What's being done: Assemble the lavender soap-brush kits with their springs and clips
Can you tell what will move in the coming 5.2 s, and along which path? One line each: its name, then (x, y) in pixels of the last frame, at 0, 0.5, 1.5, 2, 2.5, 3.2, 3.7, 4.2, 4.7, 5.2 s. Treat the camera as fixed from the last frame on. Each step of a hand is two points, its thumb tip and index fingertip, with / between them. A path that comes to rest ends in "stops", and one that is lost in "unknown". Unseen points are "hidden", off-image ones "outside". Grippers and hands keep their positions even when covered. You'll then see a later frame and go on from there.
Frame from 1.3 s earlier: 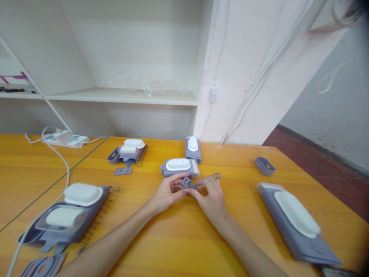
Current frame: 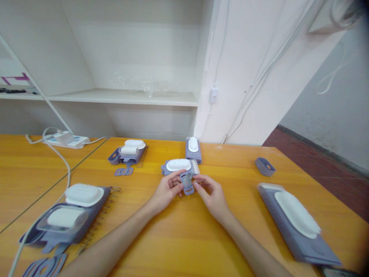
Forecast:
long metal coil spring: (189, 179) (189, 188) (198, 184) (198, 195) (195, 191) (211, 177) (206, 183) (205, 184) (201, 190) (191, 175)
right hand: (194, 185)/(193, 180) (191, 186)/(191, 183) (190, 186)/(189, 184) (190, 186)/(191, 186) (192, 188)/(187, 182) (191, 186)/(189, 180) (190, 188)/(186, 181) stops

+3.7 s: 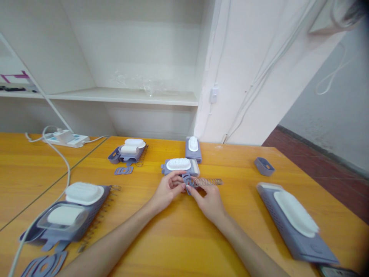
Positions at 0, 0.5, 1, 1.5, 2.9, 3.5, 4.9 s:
lavender slotted clip plate: (189, 184) (188, 183) (187, 184) (187, 185) (187, 185) (181, 184) (211, 143)
long metal coil spring: (206, 182) (205, 183) (201, 189) (191, 174) (201, 174) (189, 172) (211, 160)
left hand: (188, 185)/(187, 174) (189, 185)/(188, 174) (189, 185)/(188, 175) (188, 183)/(187, 174) (189, 191)/(189, 174) (191, 187)/(190, 179) (183, 189)/(190, 182)
right hand: (190, 187)/(186, 180) (189, 188)/(187, 181) (188, 190)/(187, 179) (190, 188)/(186, 179) (189, 189)/(185, 183) (234, 161)/(239, 156) (207, 166)/(205, 163)

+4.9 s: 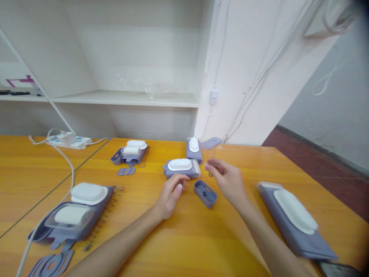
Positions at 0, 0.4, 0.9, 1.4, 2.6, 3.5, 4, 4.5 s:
lavender slotted clip plate: (212, 143) (224, 152) (216, 150) (219, 160) (202, 165) (215, 158) (208, 155) (205, 153)
long metal coil spring: (212, 160) (213, 166) (209, 165) (209, 172) (198, 176) (211, 171) (206, 167) (202, 164)
lavender oval end cap: (205, 194) (196, 188) (195, 188) (193, 187) (194, 186) (209, 185) (204, 180) (197, 177)
lavender soap-brush body with white bristles: (182, 168) (182, 168) (182, 168) (182, 168) (182, 168) (185, 169) (176, 167) (166, 164)
left hand: (185, 187)/(192, 181) (196, 198)/(196, 196) (195, 194)/(196, 185) (194, 194)/(193, 183) (196, 195)/(195, 178) (197, 173)/(194, 162) (181, 176)/(181, 158) (192, 180)/(192, 172)
right hand: (208, 165)/(206, 163) (205, 168)/(207, 167) (202, 169)/(201, 162) (200, 176)/(201, 166) (195, 181)/(195, 177) (210, 176)/(209, 174) (204, 171)/(203, 169) (198, 170)/(198, 167)

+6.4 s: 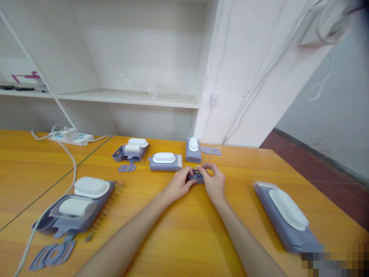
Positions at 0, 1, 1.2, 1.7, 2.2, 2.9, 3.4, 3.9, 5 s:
lavender slotted clip plate: (211, 151) (201, 156) (203, 155) (209, 149) (202, 156) (182, 151) (194, 161) (170, 128) (202, 160)
long metal coil spring: (205, 162) (199, 165) (200, 165) (204, 160) (196, 166) (173, 161) (180, 170) (164, 146) (185, 170)
lavender oval end cap: (195, 176) (196, 176) (196, 176) (197, 176) (188, 175) (166, 174) (166, 181) (159, 163) (168, 182)
lavender soap-brush body with white bristles: (166, 162) (166, 162) (166, 162) (166, 162) (166, 162) (167, 161) (176, 169) (187, 170) (195, 169)
left hand: (196, 181)/(194, 177) (197, 180)/(196, 175) (197, 180)/(196, 175) (196, 179)/(195, 172) (193, 172)/(188, 165) (164, 154)/(158, 150) (173, 161)/(171, 158) (159, 144)/(161, 153) (182, 162)/(183, 166)
right hand: (200, 167)/(202, 167) (197, 169)/(200, 169) (196, 170)/(199, 171) (199, 172)/(200, 167) (192, 178)/(194, 164) (192, 177)/(192, 166) (184, 183)/(191, 165) (192, 181)/(196, 163) (209, 167)/(210, 160)

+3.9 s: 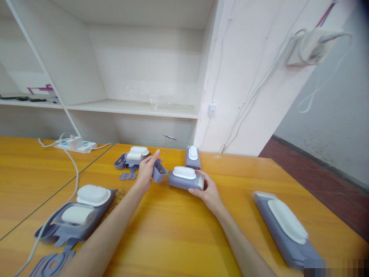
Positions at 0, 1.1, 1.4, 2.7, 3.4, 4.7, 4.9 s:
lavender slotted clip plate: (170, 138) (200, 169) (189, 158) (189, 160) (188, 162) hidden hidden
long metal coil spring: (165, 155) (185, 178) (175, 165) (174, 165) (174, 168) (173, 181) (172, 185)
lavender oval end cap: (159, 172) (168, 191) (158, 175) (155, 174) (155, 176) (153, 186) (153, 187)
lavender soap-brush body with white bristles: (186, 178) (194, 177) (208, 173) (207, 175) (206, 176) (203, 180) (200, 182)
left hand: (160, 153)/(162, 161) (181, 170)/(182, 174) (165, 153)/(166, 160) (166, 155)/(162, 156) (167, 158)/(163, 158) (172, 176)/(169, 170) (171, 179)/(170, 172)
right hand: (191, 190)/(196, 172) (208, 176)/(209, 169) (222, 174)/(221, 170) (223, 173)/(221, 169) (223, 173)/(219, 169) (220, 173)/(218, 168) (216, 174)/(215, 169)

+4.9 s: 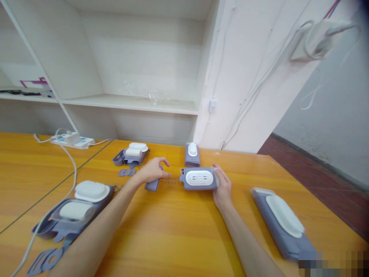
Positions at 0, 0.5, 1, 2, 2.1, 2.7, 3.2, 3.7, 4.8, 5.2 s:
long metal coil spring: (171, 182) (174, 172) (171, 163) (173, 169) (173, 169) (177, 173) (177, 177) hidden hidden hidden
lavender oval end cap: (152, 184) (150, 179) (148, 171) (151, 174) (152, 175) (153, 183) (165, 181) (172, 171) (174, 175) (174, 175)
lavender soap-brush body with white bristles: (199, 178) (207, 175) (207, 175) (207, 174) (207, 174) (206, 176) (201, 177) (194, 176) (193, 179) (195, 177)
left hand: (171, 175)/(169, 168) (168, 167)/(165, 163) (165, 156)/(159, 158) (169, 160)/(162, 161) (169, 161)/(162, 161) (174, 174)/(172, 171) (179, 163)/(177, 168) (168, 155)/(171, 160) (176, 166)/(178, 163) (174, 165)/(177, 163)

